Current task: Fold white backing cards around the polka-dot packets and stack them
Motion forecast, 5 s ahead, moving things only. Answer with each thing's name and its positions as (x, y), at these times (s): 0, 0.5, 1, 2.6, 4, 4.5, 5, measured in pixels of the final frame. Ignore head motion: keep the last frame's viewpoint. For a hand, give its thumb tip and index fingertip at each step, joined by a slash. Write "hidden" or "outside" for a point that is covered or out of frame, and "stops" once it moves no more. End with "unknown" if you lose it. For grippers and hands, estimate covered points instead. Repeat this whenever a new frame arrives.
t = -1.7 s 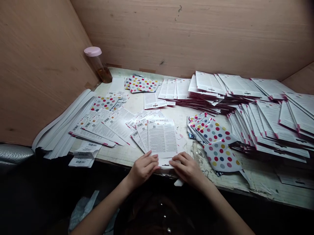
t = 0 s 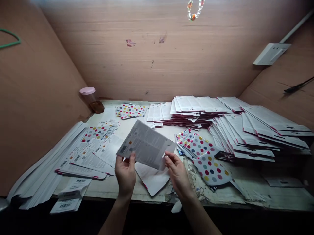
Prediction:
white printed backing card: (146, 145) (145, 164) (140, 179) (158, 173) (160, 169) (160, 169) (159, 165)
left hand: (135, 153)/(130, 147) (128, 176)/(121, 167) (155, 171)/(154, 166) (151, 165)/(154, 156) (167, 210)/(162, 175) (167, 210)/(163, 174) (158, 194)/(161, 191)
right hand: (166, 157)/(166, 154) (169, 168)/(167, 168) (187, 188)/(176, 185) (170, 210)/(158, 198) (173, 183)/(172, 185) (171, 183)/(170, 188) (174, 188)/(170, 188)

